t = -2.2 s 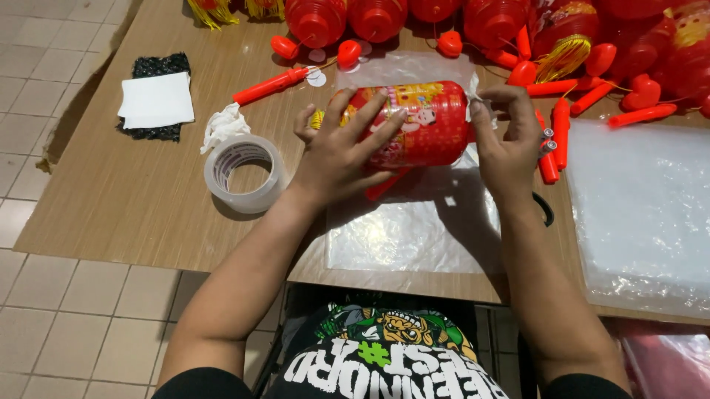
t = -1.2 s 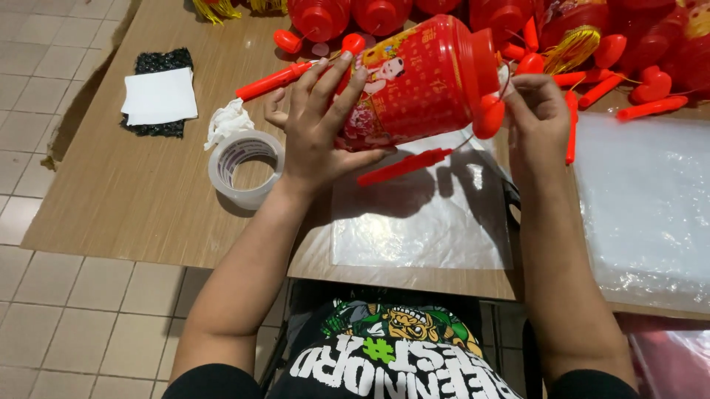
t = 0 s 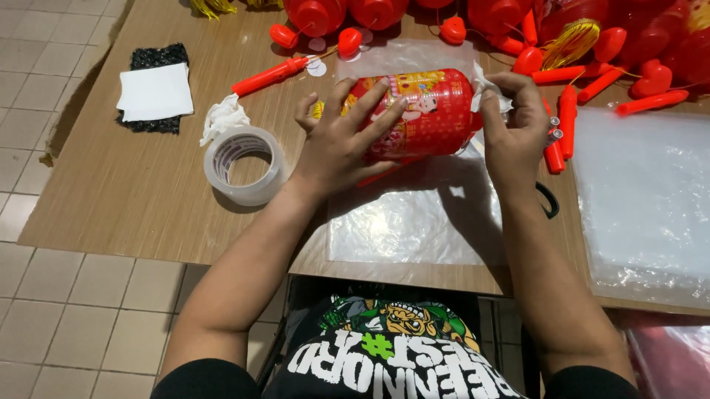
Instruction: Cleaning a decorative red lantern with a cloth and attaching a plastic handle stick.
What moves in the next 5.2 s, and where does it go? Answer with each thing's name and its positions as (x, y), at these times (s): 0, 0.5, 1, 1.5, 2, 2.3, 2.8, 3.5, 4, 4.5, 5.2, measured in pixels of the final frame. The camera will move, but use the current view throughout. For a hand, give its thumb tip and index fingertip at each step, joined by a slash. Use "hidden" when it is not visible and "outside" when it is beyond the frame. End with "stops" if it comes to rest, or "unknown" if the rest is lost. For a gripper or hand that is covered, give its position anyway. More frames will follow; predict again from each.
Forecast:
red decorated plastic lantern: (408, 114) (398, 87) (403, 104) (393, 80) (405, 91) (411, 96) (405, 89) (398, 82) (396, 77) (361, 76) (332, 83)
crumpled white wiping tissue: (486, 93) (481, 90) (490, 86) (507, 80) (491, 85) (497, 84) (485, 91) (476, 94) (475, 93) (450, 112) (463, 107)
red plastic handle stick: (383, 174) (388, 162) (384, 156) (379, 150) (390, 159) (387, 167) (407, 154) (391, 155) (398, 159) (388, 153) (389, 152)
red plastic heart ornament: hidden (459, 113) (467, 129) (455, 92) hidden hidden hidden (460, 92) (461, 94) (415, 87) (414, 100)
left hand: (402, 159)/(398, 101) (388, 139)/(379, 82) (398, 154)/(392, 97) (387, 134)/(362, 71) (394, 145)/(372, 79) (396, 153)/(377, 84) (390, 144)/(364, 74) (392, 137)/(356, 70) (388, 134)/(353, 67) (368, 120)/(332, 65) (390, 145)/(388, 109)
right hand: (489, 91)/(489, 83) (481, 94)/(483, 88) (493, 86)/(497, 85) (507, 81)/(515, 80) (489, 90)/(493, 83) (493, 88)/(496, 80) (483, 91)/(493, 85) (482, 98)/(489, 94) (479, 96)/(486, 92) (450, 113)/(453, 110) (460, 113)/(467, 99)

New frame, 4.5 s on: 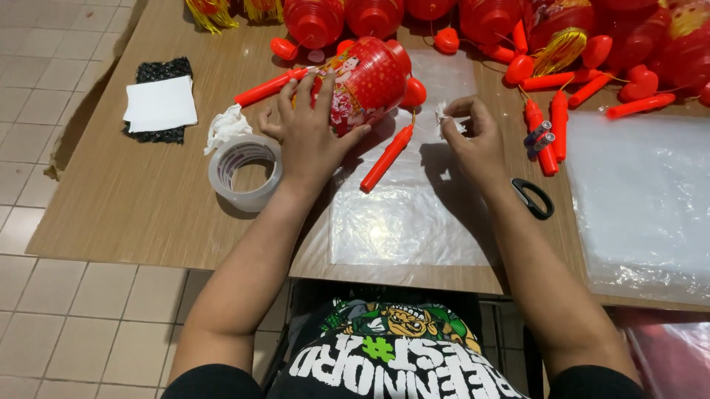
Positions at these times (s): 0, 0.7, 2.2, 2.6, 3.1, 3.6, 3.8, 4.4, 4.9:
red decorated plastic lantern: (361, 84) (332, 93) (342, 96) stops
crumpled white wiping tissue: (446, 117) (459, 113) (407, 143) (416, 137) (419, 132) (435, 113) (411, 124) (406, 136) (415, 130)
red plastic handle stick: (387, 157) (388, 157) (392, 164) (390, 154) (377, 128) (391, 145) (400, 149) (389, 152) (385, 150)
red plastic heart ornament: (412, 93) (411, 105) (411, 105) (411, 105) (404, 125) hidden hidden hidden hidden
left hand: (367, 126)/(332, 74) (389, 150)/(387, 116) (395, 172)/(392, 156) (389, 162)/(383, 139) (390, 132)/(388, 121) (397, 140)/(407, 116) (405, 154)/(415, 135) (404, 155)/(413, 150) (390, 137)/(405, 131)
right hand: (446, 119)/(449, 116) (456, 119)/(462, 105) (411, 144)/(409, 133) (420, 142)/(418, 130) (422, 134)/(422, 123) (440, 118)/(447, 109) (419, 133)/(421, 121) (414, 144)/(417, 134) (419, 132)/(427, 117)

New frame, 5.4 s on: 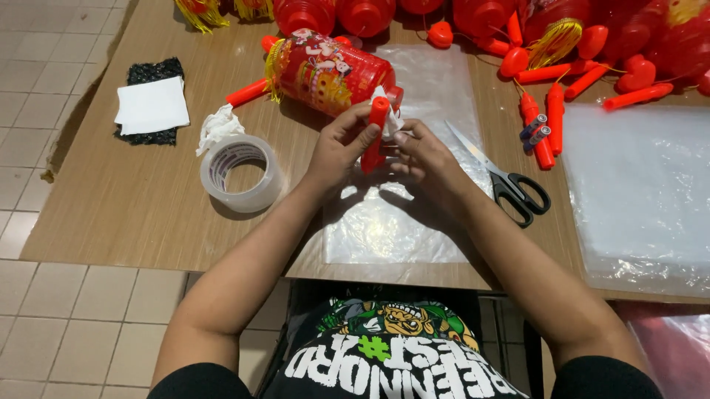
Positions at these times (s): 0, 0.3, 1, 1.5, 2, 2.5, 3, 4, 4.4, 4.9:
crumpled white wiping tissue: (389, 116) (385, 115) hidden hidden (375, 134) hidden hidden (341, 121) (328, 117) (343, 106)
red plastic handle stick: (375, 134) (375, 135) (378, 133) (385, 152) (384, 146) (379, 139) (382, 120) (383, 117) (377, 140) (378, 135)
red plastic heart ornament: hidden hidden hidden (415, 125) (415, 125) (423, 114) (430, 103) (428, 107) hidden hidden
left hand: (378, 126)/(383, 108) (385, 127)/(381, 103) (380, 133)/(387, 111) (388, 145)/(362, 158) (382, 131)/(357, 172) (362, 110)/(338, 152) (345, 100)/(352, 136) (370, 117)/(353, 110) (344, 99)/(342, 112) (346, 107)/(346, 94)
right hand: (392, 134)/(390, 130) (358, 177)/(353, 160) (384, 150)/(387, 137) (386, 164)/(378, 138) (389, 158)/(386, 131) (398, 138)/(404, 133) (395, 128)/(424, 125) (426, 103)/(423, 125) (374, 160)/(386, 132) (379, 155)/(382, 154)

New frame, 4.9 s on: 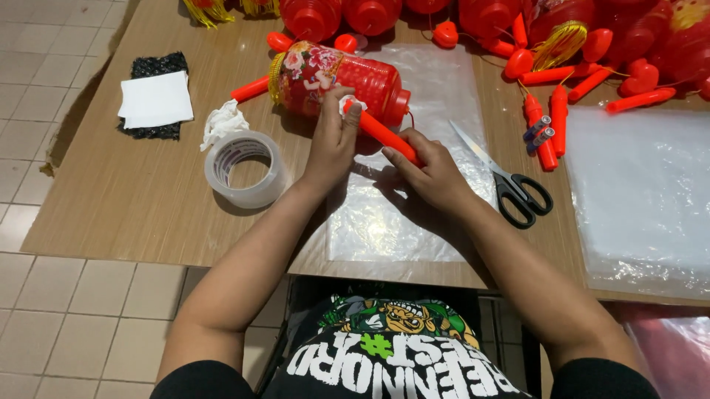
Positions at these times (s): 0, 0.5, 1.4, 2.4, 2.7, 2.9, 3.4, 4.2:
crumpled white wiping tissue: (349, 104) (353, 110) (341, 95) (360, 134) (365, 144) (366, 140) (344, 118) (379, 113)
red plastic handle stick: (384, 134) (381, 137) (386, 133) (383, 153) (393, 145) (394, 144) (386, 125) (436, 119)
left hand: (353, 105)/(352, 93) (359, 108)/(363, 96) (350, 109)/(351, 81) (387, 136)/(366, 178) (394, 136)/(373, 158) (394, 132)/(374, 145) (369, 110)/(359, 113) (375, 124)/(382, 97)
right hand: (385, 154)/(388, 153) (385, 155)/(391, 151) (391, 154)/(403, 143) (394, 161)/(391, 139) (401, 156)/(401, 135) (402, 153)/(407, 135) (401, 150)/(412, 143) (412, 132)/(407, 125)

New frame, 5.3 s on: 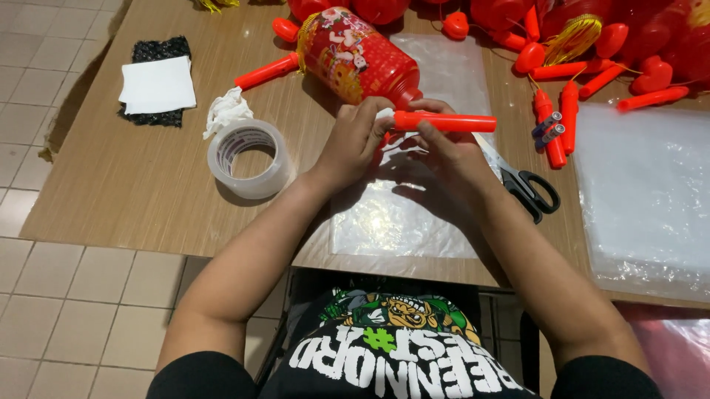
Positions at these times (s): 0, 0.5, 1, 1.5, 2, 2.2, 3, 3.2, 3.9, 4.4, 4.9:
crumpled white wiping tissue: (385, 115) (366, 104) (349, 91) (333, 74) (373, 108) (369, 105) (396, 114) (398, 110) (412, 123) (390, 107) (393, 122)
red plastic handle stick: (443, 122) (433, 121) (415, 116) (431, 140) (440, 149) (440, 149) (419, 157) (417, 156) (421, 155) (419, 160) (436, 120)
red plastic heart ornament: (380, 141) (373, 132) (359, 127) (382, 152) (382, 152) (378, 144) (410, 122) (409, 122) (424, 107) (410, 120) (414, 136)
left hand: (391, 120)/(393, 110) (372, 103)/(378, 102) (346, 90)/(355, 86) (316, 75)/(329, 60) (370, 98)/(378, 103) (368, 97)/(375, 96) (407, 130)/(403, 111) (407, 131)/(404, 114) (418, 146)/(419, 130) (396, 122)/(392, 110) (415, 144)/(415, 138)
right hand: (419, 125)/(413, 110) (425, 126)/(428, 110) (431, 121)/(432, 113) (434, 126)/(450, 110) (397, 143)/(408, 130) (371, 168)/(375, 130) (422, 131)/(406, 97) (417, 130)/(404, 94) (433, 118)/(425, 93) (414, 132)/(410, 97) (403, 158)/(417, 110)

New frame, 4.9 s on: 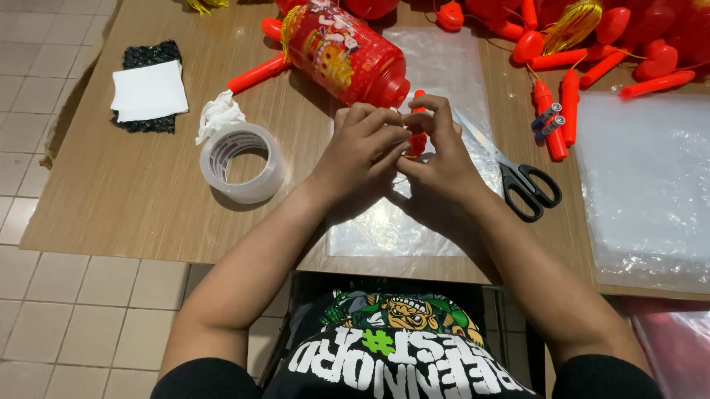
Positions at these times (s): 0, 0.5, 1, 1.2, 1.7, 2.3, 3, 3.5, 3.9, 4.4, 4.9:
crumpled white wiping tissue: (386, 122) (390, 135) (382, 131) (398, 133) (392, 119) (374, 116) (385, 125) (385, 122) (374, 105) (306, 76) (367, 103)
red plastic heart ornament: (408, 135) (403, 139) (405, 124) (407, 125) (404, 123) (395, 121) (403, 122) (402, 126) (387, 138) (389, 174) (401, 152)
left hand: (409, 144)/(409, 137) (404, 135)/(401, 126) (397, 129)/(388, 121) (408, 144)/(406, 133) (396, 135)/(402, 121) (384, 123)/(385, 109) (396, 126)/(399, 112) (392, 124)/(396, 115) (374, 108)/(379, 104) (312, 78)/(317, 72) (374, 106)/(374, 98)
right hand: (398, 158)/(410, 108) (394, 164)/(409, 111) (398, 144)/(424, 109) (405, 150)/(419, 116) (401, 145)/(417, 112) (388, 142)/(401, 106) (393, 141)/(410, 114) (393, 144)/(408, 117) (387, 162)/(397, 128) (402, 197)/(406, 168) (404, 135)/(441, 82)

